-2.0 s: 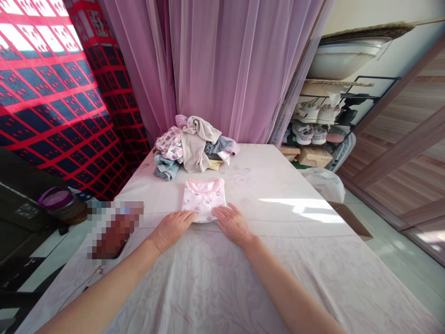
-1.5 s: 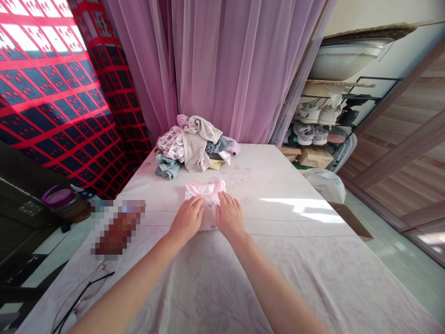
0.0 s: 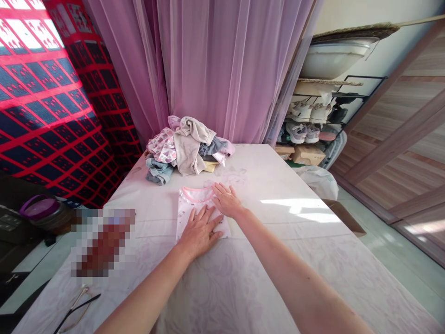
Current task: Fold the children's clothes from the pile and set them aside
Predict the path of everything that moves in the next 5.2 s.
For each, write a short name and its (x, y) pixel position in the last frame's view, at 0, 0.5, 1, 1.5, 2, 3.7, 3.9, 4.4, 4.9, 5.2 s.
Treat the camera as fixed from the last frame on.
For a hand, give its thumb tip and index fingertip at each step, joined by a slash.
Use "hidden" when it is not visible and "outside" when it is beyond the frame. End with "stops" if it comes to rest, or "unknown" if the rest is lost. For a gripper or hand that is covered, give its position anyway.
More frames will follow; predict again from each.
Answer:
pink patterned child's shirt: (200, 211) (204, 211) (204, 215) (203, 216) (206, 216) hidden (201, 213) (202, 212) (207, 202) (208, 197)
left hand: (223, 232)/(223, 216) (217, 235)/(217, 217) (208, 249)/(206, 222) (175, 219)/(178, 213) (188, 229)/(182, 209) unknown
right hand: (214, 198)/(211, 188) (210, 193)/(206, 184) (184, 199)/(178, 196) (187, 198)/(185, 196) (188, 194)/(184, 187) (232, 207)/(226, 205) (232, 207)/(225, 204) (232, 208)/(226, 205) (231, 208)/(229, 225) (230, 206)/(218, 210)

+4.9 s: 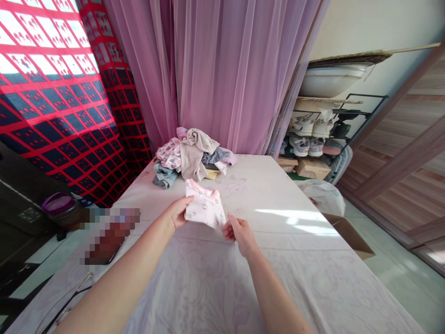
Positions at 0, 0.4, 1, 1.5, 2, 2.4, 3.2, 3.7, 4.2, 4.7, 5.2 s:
pink patterned child's shirt: (205, 206) (206, 202) (245, 192) (269, 152) (268, 173) (268, 172) (271, 174) stops
left hand: (197, 198)/(204, 199) (201, 196)/(207, 195) (188, 205)/(188, 203) (187, 213)/(186, 205) stops
right hand: (227, 213)/(224, 229) (226, 211)/(215, 215) (252, 191)/(255, 187) (278, 155)/(278, 151) (268, 177)/(282, 177) (268, 177)/(282, 179) unknown

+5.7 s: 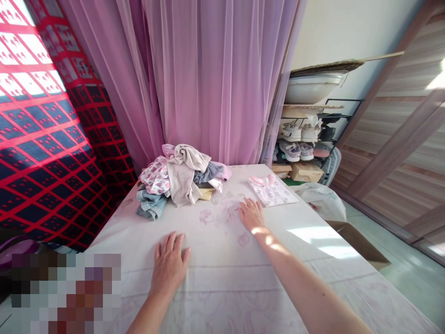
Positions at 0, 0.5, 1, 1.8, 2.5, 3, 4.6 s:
light beige child's pants: (184, 173) (184, 173) (185, 173) (212, 223) (216, 238) (229, 242) (213, 244)
left hand: (183, 249)/(182, 236) (185, 249)/(184, 236) (185, 249)/(184, 236) (183, 246)/(182, 235) (181, 244)/(179, 224) (187, 224)/(193, 215) (165, 201)/(161, 203)
right hand: (241, 208)/(238, 204) (206, 193)/(205, 184) (196, 183)/(195, 182) (231, 278)/(221, 278) (241, 240)/(242, 233) (270, 235)/(263, 234) (267, 232)/(268, 222)

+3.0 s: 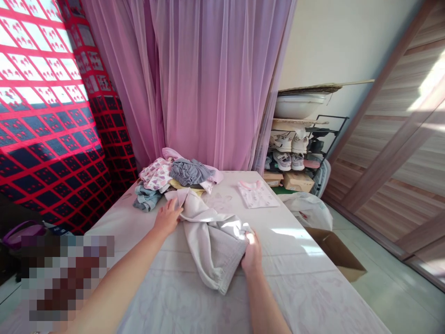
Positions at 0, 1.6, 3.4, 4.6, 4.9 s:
light beige child's pants: (211, 236) (195, 235) (207, 228) (202, 234) (197, 250)
left hand: (176, 217)/(183, 211) (158, 194)/(155, 196) (161, 209)/(159, 214) (154, 258)/(135, 265) (151, 281)/(131, 290)
right hand: (246, 231)/(241, 230) (243, 228)/(247, 221) (255, 217)/(260, 206) (265, 245)/(260, 239) (266, 255)/(257, 250)

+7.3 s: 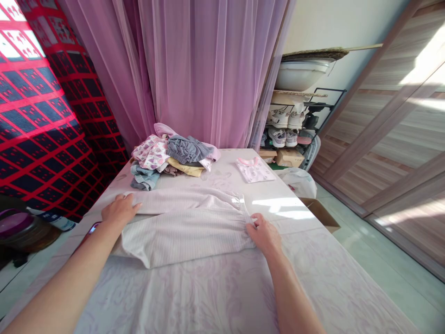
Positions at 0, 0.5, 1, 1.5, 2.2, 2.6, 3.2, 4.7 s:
light beige child's pants: (190, 225) (189, 224) (191, 227) (191, 223) (192, 222) (191, 212) (191, 210) (192, 202)
left hand: (141, 201)/(134, 198) (150, 194)/(143, 201) (169, 209)/(169, 201) (180, 221)/(178, 206) (180, 221)/(179, 207) (179, 212)/(179, 201) (179, 208)/(178, 198) (177, 197)/(177, 197)
right hand: (251, 225)/(251, 218) (252, 226)/(250, 214) (248, 205)/(250, 202) (242, 195)/(244, 190) (230, 211)/(226, 207) (226, 202)/(221, 200) (222, 200)/(218, 198) unknown

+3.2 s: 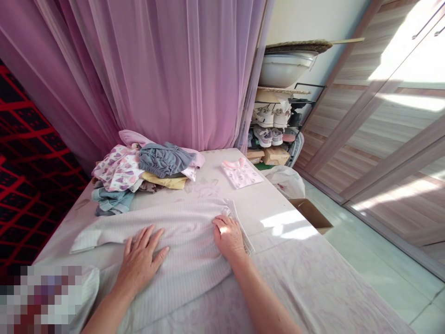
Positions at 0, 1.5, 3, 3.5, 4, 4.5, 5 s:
light beige child's pants: (181, 249) (181, 235) (179, 234) (178, 239) stops
left hand: (164, 247)/(162, 231) (159, 236)/(160, 231) (185, 280)/(190, 260) (176, 282)/(181, 277) (132, 306)/(149, 279) (69, 315)/(86, 292) (100, 294)/(113, 274)

